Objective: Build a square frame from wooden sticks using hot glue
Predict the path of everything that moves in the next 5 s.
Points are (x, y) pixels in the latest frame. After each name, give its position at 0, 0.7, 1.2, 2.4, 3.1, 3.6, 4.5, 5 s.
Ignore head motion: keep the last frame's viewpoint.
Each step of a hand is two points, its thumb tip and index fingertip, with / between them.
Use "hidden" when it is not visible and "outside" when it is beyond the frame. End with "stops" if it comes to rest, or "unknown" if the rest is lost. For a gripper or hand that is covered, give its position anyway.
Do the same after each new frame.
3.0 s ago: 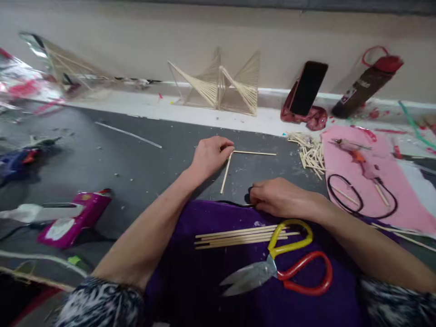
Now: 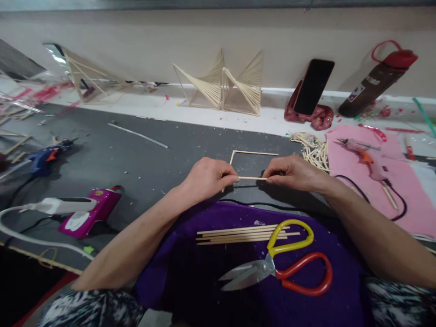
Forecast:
short wooden stick: (253, 178) (268, 170) (257, 168) (222, 166) (225, 171) (226, 173) (225, 172) (225, 166)
left hand: (237, 178)/(236, 181) (225, 171)/(227, 175) (236, 165)/(240, 164) (225, 165)/(224, 164) (226, 170)/(227, 169) (228, 170)/(227, 170) (225, 166)/(222, 171) (223, 167)/(223, 165)
right hand: (268, 182)/(265, 183) (271, 173)/(264, 170) (258, 173)/(258, 173) (242, 172)/(238, 174) (241, 175)/(238, 179) stops

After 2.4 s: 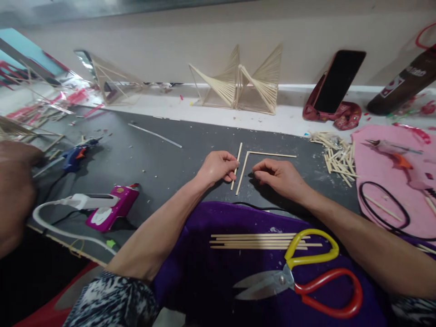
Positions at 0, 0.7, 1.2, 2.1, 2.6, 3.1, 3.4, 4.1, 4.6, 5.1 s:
short wooden stick: (236, 166) (239, 172) (240, 173) (239, 173) (239, 167) (234, 168) (256, 171) (275, 170) (260, 190) (259, 191)
left hand: (239, 165)/(238, 165) (240, 170)/(241, 170) (242, 171)/(241, 170) (239, 167)/(236, 171) (237, 168)/(236, 165) (235, 165)/(234, 168) (255, 175)/(253, 176) (233, 192)/(239, 187) (235, 193)/(241, 191) (238, 195)/(245, 192)
right hand: (258, 174)/(253, 175) (257, 177)/(253, 181) (256, 178)/(252, 181) (256, 179)/(252, 182) (256, 180)/(251, 181) (256, 177)/(251, 179) (258, 170)/(255, 168) (279, 171)/(275, 173) (262, 189)/(260, 192) (262, 189)/(261, 193)

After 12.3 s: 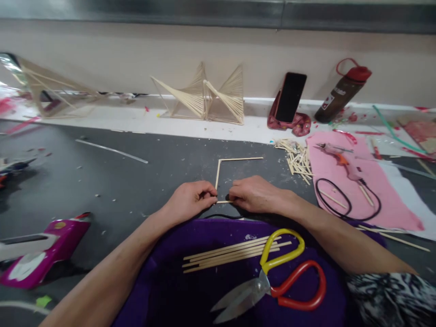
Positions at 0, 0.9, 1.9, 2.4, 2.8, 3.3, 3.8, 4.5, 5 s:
short wooden stick: (235, 202) (257, 196) stops
pink hot glue gun: (341, 157) (341, 157) (349, 156) (323, 168) (298, 179) (257, 198) (244, 199) stops
right hand: (239, 200)/(235, 202) (359, 163)/(371, 174) (360, 165)/(361, 172) unknown

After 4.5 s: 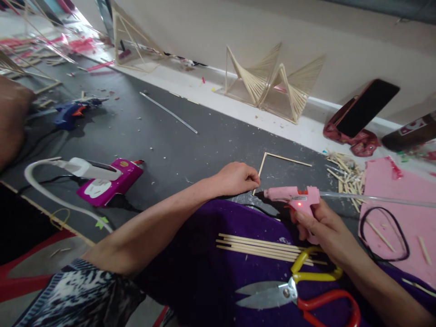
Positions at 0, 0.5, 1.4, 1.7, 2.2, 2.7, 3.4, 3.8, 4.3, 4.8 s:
short wooden stick: (296, 199) (296, 199) (296, 199) (296, 199) (296, 199) (296, 199) (296, 199) (296, 199) (296, 199) (305, 194)
pink hot glue gun: (295, 198) (295, 198) (294, 201) (295, 200) (294, 200) (295, 199) (298, 197) (301, 197) (338, 188) (353, 186)
left hand: (254, 185)/(257, 187) (254, 186)/(258, 188) (254, 186)/(258, 188) (254, 186)/(258, 187) (255, 185)/(258, 187) (254, 185)/(257, 187) (254, 185)/(257, 187) (256, 186)/(258, 187) (273, 183)/(271, 185) (288, 197)/(286, 199)
right hand: (296, 212)/(296, 214) (295, 213)/(297, 214) (295, 217)/(297, 216) (294, 214)/(295, 212) (295, 216)/(296, 214) (296, 215)/(296, 214) (298, 212)/(296, 211) (302, 212)/(298, 209) (340, 203)/(333, 201) (354, 202)/(345, 200)

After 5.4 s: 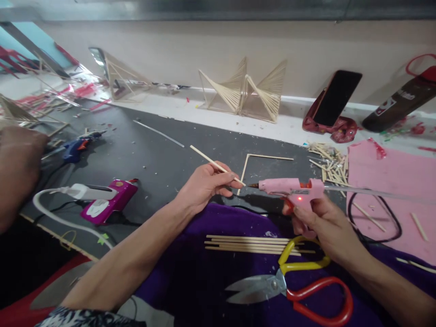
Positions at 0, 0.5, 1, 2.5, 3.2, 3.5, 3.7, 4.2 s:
short wooden stick: (218, 166) (220, 171) stops
pink hot glue gun: (295, 190) (291, 192) (290, 192) (287, 196) (278, 202) (273, 211) stops
left hand: (237, 176)/(231, 175) (235, 178)/(229, 179) (236, 181)/(230, 181) (235, 180)/(227, 181) (236, 183)/(229, 184) stops
right hand: (295, 206)/(291, 204) (292, 208)/(288, 205) (290, 208)/(289, 208) (288, 211)/(286, 209) (280, 220)/(279, 218) (277, 228)/(272, 208) stops

